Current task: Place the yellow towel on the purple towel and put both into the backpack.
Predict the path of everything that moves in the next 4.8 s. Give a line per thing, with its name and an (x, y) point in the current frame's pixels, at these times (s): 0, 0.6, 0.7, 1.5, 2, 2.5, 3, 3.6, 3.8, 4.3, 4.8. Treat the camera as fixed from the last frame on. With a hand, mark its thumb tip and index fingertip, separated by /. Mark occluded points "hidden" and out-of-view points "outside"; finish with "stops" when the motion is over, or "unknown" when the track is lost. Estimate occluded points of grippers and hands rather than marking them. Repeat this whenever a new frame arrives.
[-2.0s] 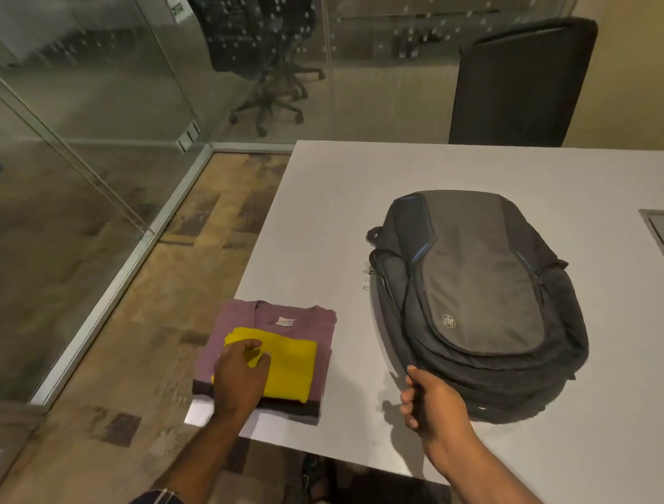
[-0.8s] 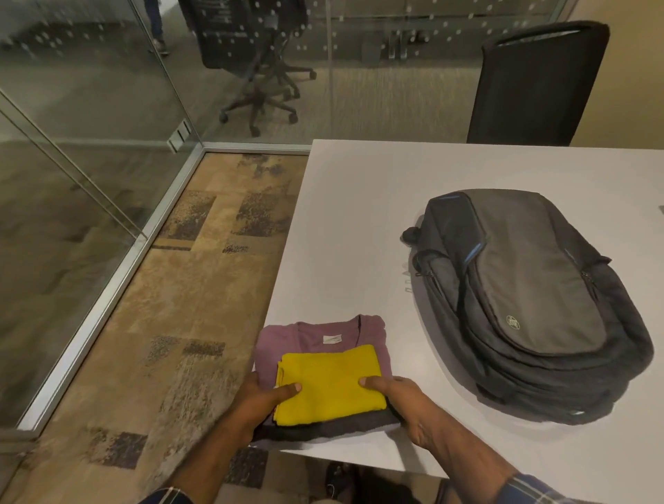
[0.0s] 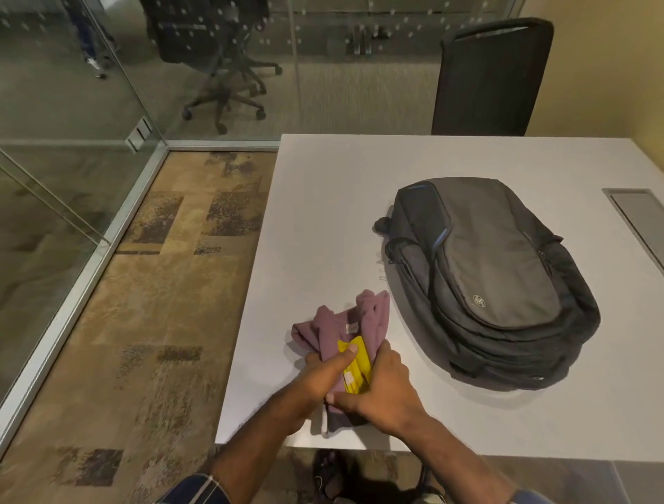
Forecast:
bundle of folded purple cloth and yellow towel: (345, 353) (349, 349) (349, 349) (377, 313) (539, 274) outside outside (538, 246) (498, 233) (495, 262) hidden
black and grey backpack: (490, 281) (490, 281) (490, 281) (490, 281) (490, 281) (495, 277) (534, 278) (545, 270) (546, 262) (534, 273) (533, 264)
left hand: (353, 345)/(335, 351) (331, 343)/(334, 367) (331, 347)/(339, 374) (326, 353)/(329, 341) (475, 336)/(477, 323) (522, 341)/(522, 327) (551, 197)/(555, 200) (559, 133)/(568, 132) (552, 120)/(562, 116) (541, 157)/(547, 155) (545, 287)/(544, 286)
right hand: (326, 399)/(372, 353) (347, 399)/(369, 335) (350, 398)/(364, 352) (396, 370)/(395, 337) (536, 319)/(554, 290) outside outside (531, 267)/(538, 251) (480, 247)/(506, 221) (540, 261)/(541, 253) (633, 274)/(628, 266)

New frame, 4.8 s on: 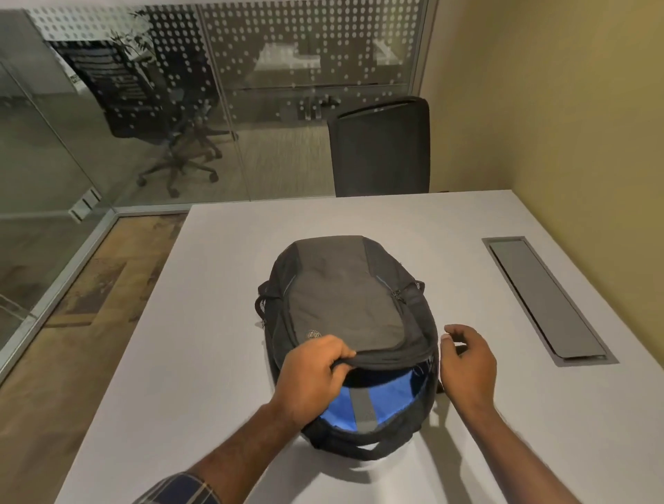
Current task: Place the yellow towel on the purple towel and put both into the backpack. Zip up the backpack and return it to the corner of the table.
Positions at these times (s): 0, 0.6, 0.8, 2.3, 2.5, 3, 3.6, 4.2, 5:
black and grey backpack: (349, 335) (343, 344) (333, 339) (289, 314) (290, 313) (291, 317) (288, 326) (299, 336) (323, 340)
left hand: (347, 361)/(351, 359) (342, 424)/(349, 415) (329, 397)/(328, 388) (246, 331)/(250, 334) (244, 330)/(249, 335) (253, 357)/(256, 360) (250, 390)/(253, 396) (267, 414)/(270, 417) (274, 420)/(271, 411)
right hand: (449, 336)/(446, 328) (381, 363)/(378, 339) (362, 362)/(361, 339) (258, 315)/(251, 320) (257, 315)/(256, 318) (257, 308)/(255, 314) (259, 311)/(256, 317) (260, 309)/(256, 308) (337, 370)/(346, 400)

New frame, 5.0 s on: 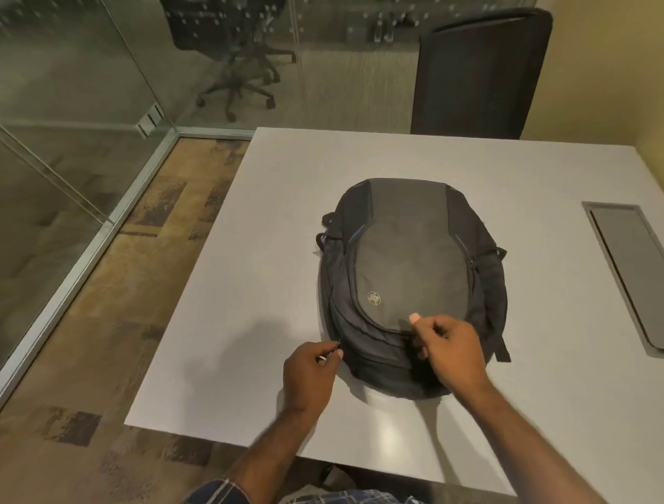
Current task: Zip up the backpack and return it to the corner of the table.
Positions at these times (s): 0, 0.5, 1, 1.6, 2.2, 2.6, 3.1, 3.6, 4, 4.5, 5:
left hand: (338, 349)/(336, 341) (343, 355)/(342, 367) (345, 337)/(345, 349) (351, 325)/(356, 337) (333, 327)/(337, 346) (328, 325)/(331, 340) (331, 329)/(327, 323) (490, 364)/(482, 346) (476, 358)/(471, 359) (473, 357)/(468, 357) (475, 354)/(472, 351)
right hand: (413, 316)/(418, 346) (340, 342)/(341, 372) (351, 345)/(354, 373) (380, 360)/(391, 382) (428, 379)/(436, 400) (487, 369)/(503, 394) (504, 358)/(516, 380) (503, 362)/(512, 381) (516, 336)/(531, 353) (520, 280)/(527, 292) (512, 300)/(509, 279)

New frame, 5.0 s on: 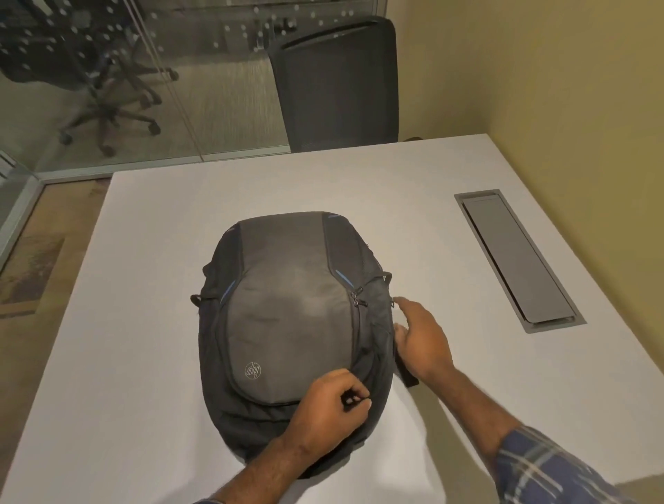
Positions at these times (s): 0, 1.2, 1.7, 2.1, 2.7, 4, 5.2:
black and grey backpack: (296, 335) (262, 333) (244, 317) (255, 286) (272, 262) (440, 170) outside
left hand: (367, 400)/(363, 398) (186, 364)/(186, 324) (136, 284)/(108, 261) (163, 237)/(148, 224) (205, 298)/(190, 273) (327, 267)/(313, 248) (616, 278)/(600, 232)
right hand: (398, 323)/(393, 299) (372, 350)/(354, 327) (408, 260)/(395, 231) (386, 246)/(396, 225) (340, 304)/(416, 246) (502, 324)/(540, 300) outside

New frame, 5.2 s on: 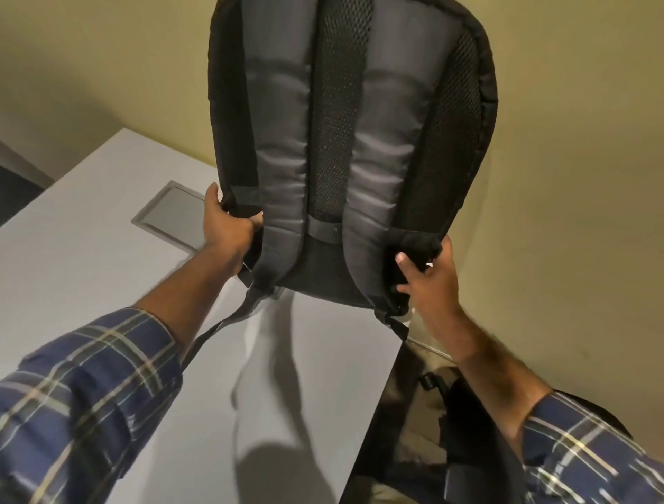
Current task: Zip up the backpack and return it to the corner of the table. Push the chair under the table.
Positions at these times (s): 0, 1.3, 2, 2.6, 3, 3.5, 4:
black and grey backpack: (342, 146) (343, 210) stops
black office chair with armrests: (488, 447) (488, 447) outside hidden hidden hidden hidden
left hand: (267, 216)/(227, 184) outside unknown
right hand: (398, 256)/(422, 233) outside unknown

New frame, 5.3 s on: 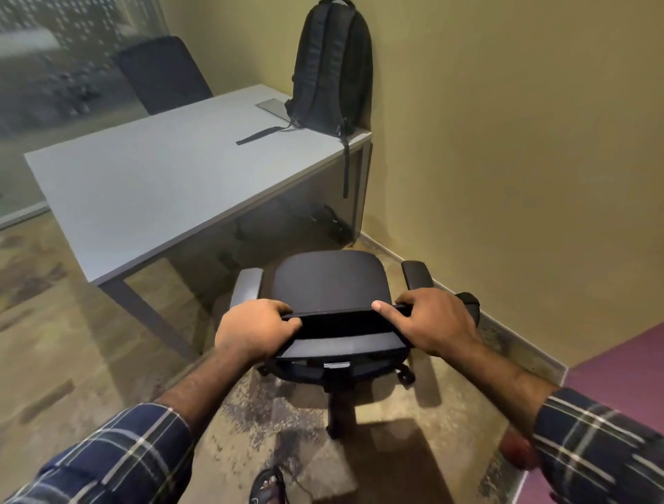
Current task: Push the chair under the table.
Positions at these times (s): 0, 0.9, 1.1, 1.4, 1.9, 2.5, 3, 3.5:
black office chair with armrests: (334, 327) (264, 279) (252, 265) (247, 240) (248, 215) (245, 198) stops
left hand: (298, 313)/(293, 306) (232, 266)/(242, 260) (226, 249)/(235, 244) (214, 223)/(221, 228) (202, 191)/(207, 201) (198, 174)/(198, 176) (199, 171)/(196, 174) (196, 164)/(194, 172)
right hand: (375, 300)/(404, 314) (304, 226)/(320, 237) (298, 206)/(308, 219) (286, 183)/(297, 198) (261, 157)/(275, 171) (253, 139)/(263, 153) stops

